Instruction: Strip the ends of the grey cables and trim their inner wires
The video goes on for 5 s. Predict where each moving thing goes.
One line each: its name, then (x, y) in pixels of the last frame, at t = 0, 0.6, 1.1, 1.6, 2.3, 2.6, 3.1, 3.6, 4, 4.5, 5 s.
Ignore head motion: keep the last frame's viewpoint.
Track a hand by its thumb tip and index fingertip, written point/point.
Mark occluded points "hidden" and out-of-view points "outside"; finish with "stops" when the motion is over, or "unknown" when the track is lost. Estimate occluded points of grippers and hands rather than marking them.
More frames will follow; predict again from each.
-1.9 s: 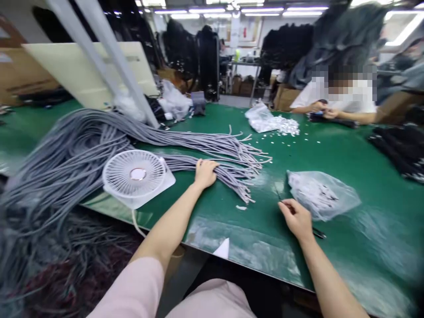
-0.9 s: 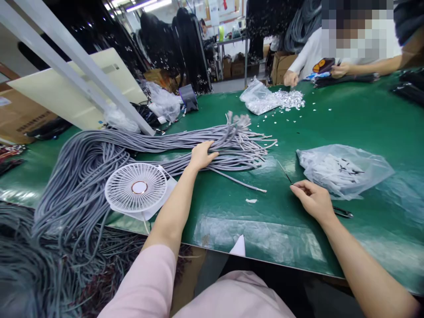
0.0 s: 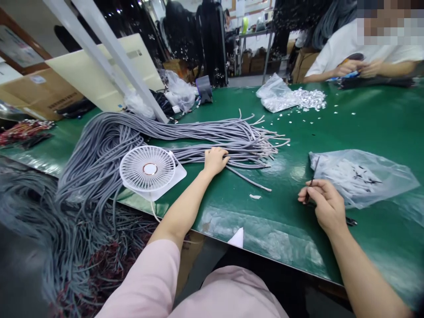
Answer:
thin metal pick tool with black handle: (311, 184) (314, 184) (249, 198) (384, 179) (286, 188) (272, 167) (271, 170) (271, 171) (269, 171) (268, 172) (270, 175)
clear plastic bag of white and black scraps: (358, 178) (358, 178) (358, 178) (349, 174) (356, 176) stops
left hand: (228, 156)/(228, 154) (232, 158)/(229, 159) (240, 160)/(237, 159) (245, 167)/(244, 164) (254, 169)/(256, 168) (254, 169)/(258, 168) (256, 171)/(260, 167) (255, 171)/(260, 166) (256, 172)/(260, 167) (255, 174)/(251, 175) (254, 169)/(253, 176)
right hand: (306, 187)/(307, 184) (312, 188)/(310, 187) (255, 197)/(254, 197) (385, 184)/(391, 167) (290, 192)/(283, 201) (277, 170)/(268, 166) (275, 176)/(269, 169) (275, 176)/(269, 170) (273, 176)/(267, 170) (270, 174)/(265, 176) (273, 178)/(268, 180)

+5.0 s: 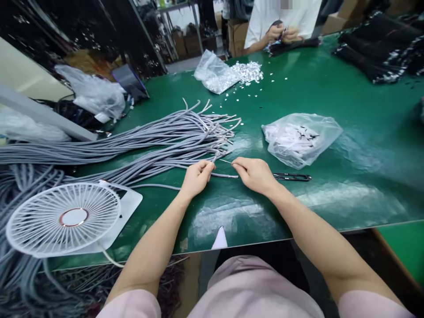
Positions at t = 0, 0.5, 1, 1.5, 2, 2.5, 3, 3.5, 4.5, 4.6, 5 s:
single grey cable: (213, 161) (216, 163) (219, 167) (212, 163) (213, 163) (214, 163) (219, 167) (217, 166) (220, 169) (221, 169) (211, 160)
thin metal pick tool with black handle: (231, 163) (231, 165) (227, 169) (228, 166) (227, 166) (227, 166) (213, 187) (238, 163) (228, 170) (227, 171) (229, 165)
left hand: (214, 164)/(216, 170) (216, 167)/(217, 172) (217, 168)/(220, 173) (213, 162)/(215, 171) (214, 164)/(217, 172) (214, 164)/(217, 171) (220, 168)/(220, 176) (218, 167)/(217, 174) (221, 172)/(220, 174) (221, 170)/(220, 173) (212, 163)/(212, 166)
right hand: (234, 166)/(232, 169) (234, 166)/(230, 168) (227, 172)/(226, 179) (231, 168)/(228, 171) (230, 168)/(226, 172) (230, 168)/(226, 172) (215, 186)/(214, 194) (242, 166)/(238, 168) (231, 171)/(230, 178) (228, 174)/(226, 182) (232, 171)/(228, 174)

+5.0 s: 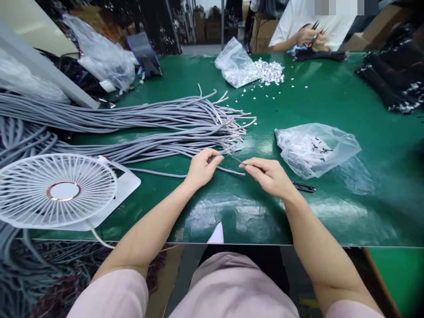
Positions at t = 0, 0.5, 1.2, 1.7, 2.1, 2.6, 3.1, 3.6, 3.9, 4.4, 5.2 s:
single grey cable: (221, 154) (222, 156) (224, 156) (224, 157) (227, 162) (229, 164) (230, 167) (231, 169) (233, 170) (231, 169) (232, 173)
thin metal pick tool with black handle: (241, 163) (238, 162) (237, 163) (236, 162) (235, 163) (249, 159) (246, 167) (247, 170) (247, 171) (247, 170) (249, 175)
left hand: (222, 157)/(220, 160) (222, 154)/(219, 169) (223, 155)/(220, 171) (224, 157)/(220, 172) (227, 161)/(222, 175) (229, 167)/(229, 169) (229, 170)/(231, 166) (230, 172)/(231, 168) (230, 172)/(233, 167) (230, 171)/(231, 166) (230, 176)/(235, 172)
right hand: (245, 169)/(238, 171) (241, 166)/(233, 166) (241, 166)/(233, 166) (241, 166)/(231, 166) (238, 166)/(228, 165) (259, 166)/(249, 159) (253, 171)/(246, 168) (251, 171)/(243, 171) (249, 173)/(242, 173) (252, 171)/(245, 171) (250, 175)/(246, 178)

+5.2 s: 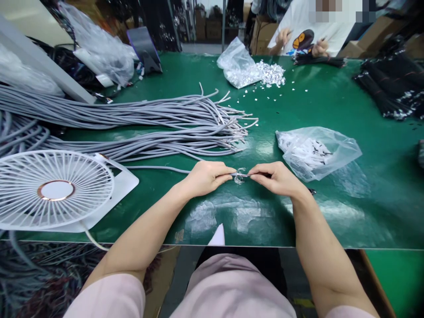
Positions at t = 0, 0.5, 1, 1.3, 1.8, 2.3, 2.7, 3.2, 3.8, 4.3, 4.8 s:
single grey cable: (235, 174) (234, 174) (234, 173) (234, 172) (234, 169) (233, 170) (233, 170) (229, 166) (229, 167) (230, 168) (230, 171)
thin metal pick tool with black handle: (252, 176) (255, 173) hidden hidden hidden hidden (245, 172) (248, 170) (252, 168) (253, 167) (245, 169)
left hand: (232, 177)/(238, 173) (233, 176)/(235, 174) (232, 174)/(235, 172) (232, 174)/(240, 170) (231, 171)/(241, 166) (231, 171)/(238, 165) (232, 174)/(236, 165) (232, 166)/(238, 162) (232, 164)/(235, 151) (233, 167)/(232, 146) (233, 168)/(234, 149)
right hand: (252, 176)/(248, 179) (246, 176)/(242, 178) (243, 171)/(240, 173) (244, 171)/(240, 171) (246, 169)/(242, 166) (253, 169)/(249, 161) (241, 173)/(235, 170) (235, 173)/(231, 177) (235, 172)/(235, 151) (234, 172)/(234, 150) (229, 175)/(226, 171)

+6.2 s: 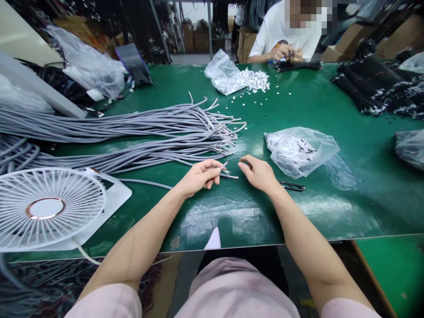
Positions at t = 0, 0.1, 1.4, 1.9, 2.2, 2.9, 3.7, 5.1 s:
single grey cable: (220, 169) (220, 168) (220, 167) (223, 166) (223, 166) (228, 175) (228, 180) (229, 185)
thin metal pick tool with black handle: (241, 162) (237, 162) (230, 176) stops
black thread snips: (292, 186) (292, 186) (242, 161) (242, 177) (242, 177) (258, 161) (245, 175) (240, 168)
left hand: (224, 169)/(224, 169) (223, 167)/(223, 170) (222, 167)/(225, 168) (223, 169)/(226, 166) (223, 168)/(226, 167) (229, 176)/(230, 178) (231, 184)/(231, 188) (232, 191)/(232, 194)
right hand: (241, 163)/(240, 163) (241, 164)/(235, 164) (237, 162)/(234, 168) (233, 173)/(231, 180) (233, 172)/(231, 179) (244, 164)/(244, 163) (236, 177)/(237, 183) (229, 177)/(233, 180)

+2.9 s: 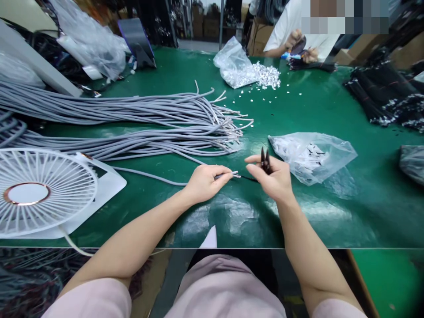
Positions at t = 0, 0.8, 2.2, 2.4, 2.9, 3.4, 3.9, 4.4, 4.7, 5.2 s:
single grey cable: (231, 174) (231, 179) (232, 185) (227, 168) (231, 177) (226, 176) (222, 176) (222, 181) stops
black thread snips: (266, 163) (249, 175) (244, 168) (248, 163) (248, 166) (237, 180) (242, 172) (234, 179) (233, 184) (238, 180)
left hand: (233, 175)/(233, 177) (233, 183)/(233, 187) (234, 191)/(234, 194) (229, 170)/(230, 166) (234, 177)/(231, 183) (233, 173)/(226, 175) (229, 170)/(221, 172) (230, 175)/(223, 174) (231, 179)/(225, 178) (231, 175)/(223, 176)
right hand: (251, 164)/(250, 163) (239, 176)/(240, 183) (232, 176)/(235, 179) (234, 168)/(237, 173) (234, 166)/(235, 172) (232, 181)/(234, 186) (244, 169)/(236, 175) (234, 180)/(233, 190) (231, 186)/(228, 193) (235, 182)/(233, 185)

